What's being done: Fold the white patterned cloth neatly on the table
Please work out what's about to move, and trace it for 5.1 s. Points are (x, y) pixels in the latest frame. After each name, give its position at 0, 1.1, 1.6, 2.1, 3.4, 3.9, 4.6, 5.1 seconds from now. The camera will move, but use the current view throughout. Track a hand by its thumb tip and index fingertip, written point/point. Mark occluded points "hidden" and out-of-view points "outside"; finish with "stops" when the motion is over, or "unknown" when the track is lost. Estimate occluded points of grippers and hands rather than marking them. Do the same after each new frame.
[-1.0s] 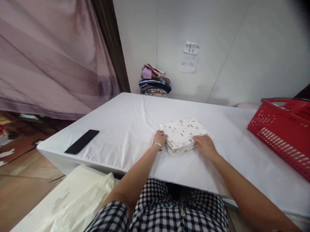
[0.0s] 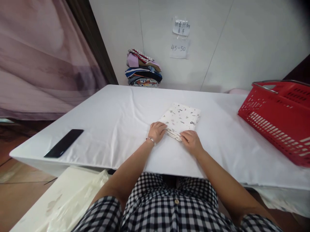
left hand: (166, 130)/(167, 127) (168, 131)/(170, 130) (169, 130)/(170, 131) (170, 131)/(171, 131) (169, 131)/(172, 130) (172, 134)/(174, 133) (172, 136)/(174, 135) (172, 135)/(172, 136)

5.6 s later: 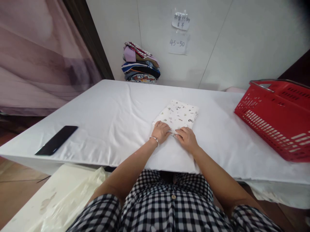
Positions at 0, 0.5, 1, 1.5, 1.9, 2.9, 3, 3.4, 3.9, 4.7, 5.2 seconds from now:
left hand: (170, 132)/(171, 131) (169, 130)/(172, 129) (167, 129)/(169, 127) (159, 125)/(163, 123) (154, 125)/(159, 121) (154, 128)/(157, 124) (156, 129)/(157, 123) (156, 129)/(157, 123) (154, 126)/(155, 124) (171, 136)/(171, 129) (174, 127)/(171, 120)
right hand: (177, 134)/(175, 132) (178, 133)/(175, 132) (178, 133)/(176, 133) (178, 133)/(176, 133) (179, 133)/(176, 133) (184, 140)/(180, 135) (184, 141)/(181, 136) (184, 141)/(181, 135) (183, 142)/(180, 135) (182, 144)/(180, 134) (182, 145)/(179, 135)

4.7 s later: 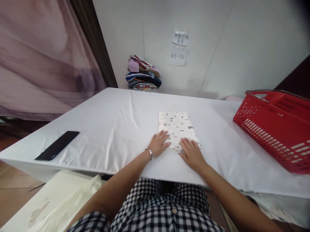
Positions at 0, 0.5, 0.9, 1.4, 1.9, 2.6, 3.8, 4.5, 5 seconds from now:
left hand: (170, 144)/(171, 136) (173, 134)/(171, 127) stops
right hand: (181, 152)/(179, 141) (181, 153)/(179, 142) (188, 121)/(187, 122) (185, 119)/(187, 119) (185, 118)/(187, 118) (187, 116)/(188, 118) (187, 115)/(186, 115) (187, 117)/(188, 118) (189, 126)/(190, 125)

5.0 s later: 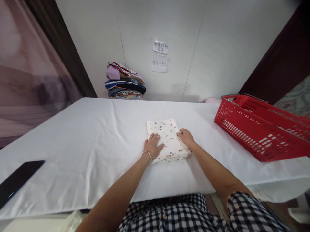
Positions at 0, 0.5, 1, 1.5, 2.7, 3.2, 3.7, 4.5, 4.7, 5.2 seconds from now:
left hand: (163, 144)/(160, 137) (163, 144)/(160, 137) (163, 144)/(160, 137) (162, 144)/(160, 137) (174, 126)/(172, 126) (175, 122)/(171, 126) (173, 124)/(171, 125) (176, 124)/(173, 121) (177, 130)/(175, 125) (189, 158)/(185, 145)

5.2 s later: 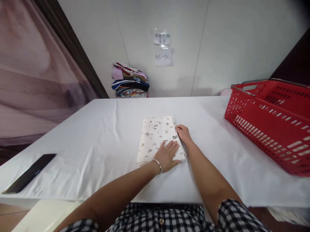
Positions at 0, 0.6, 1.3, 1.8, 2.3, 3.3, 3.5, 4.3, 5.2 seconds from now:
left hand: (181, 162)/(180, 146) (182, 160)/(181, 145) (149, 166)/(155, 156) (149, 165)/(151, 158) (143, 165)/(144, 161) (145, 161)/(145, 159) (145, 161)/(145, 159) (148, 162)/(146, 159) (145, 162)/(144, 159)
right hand: (176, 128)/(175, 129) (175, 139)/(173, 137) (173, 160)/(169, 155) (179, 160)/(174, 152) (162, 162)/(159, 157) (154, 162)/(153, 156) (155, 161)/(153, 155) (153, 159)/(153, 156) (153, 162)/(150, 159)

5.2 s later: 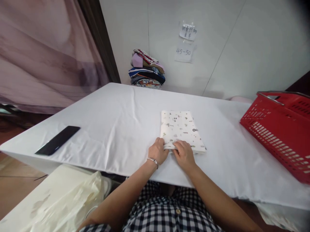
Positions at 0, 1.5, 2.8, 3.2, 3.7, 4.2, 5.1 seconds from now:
white patterned cloth: (180, 130) (179, 131) (187, 135) (185, 132) stops
left hand: (165, 148)/(164, 145) (165, 149)/(165, 146) (162, 136)/(171, 129) (166, 144)/(171, 137) (166, 142)/(162, 137) (165, 139)/(161, 134) (163, 129)/(161, 127)
right hand: (175, 149)/(172, 145) (205, 150)/(200, 146) (189, 168)/(187, 158) (213, 151)/(203, 145) (180, 151)/(175, 143) (175, 150)/(170, 141) (164, 154)/(161, 143)

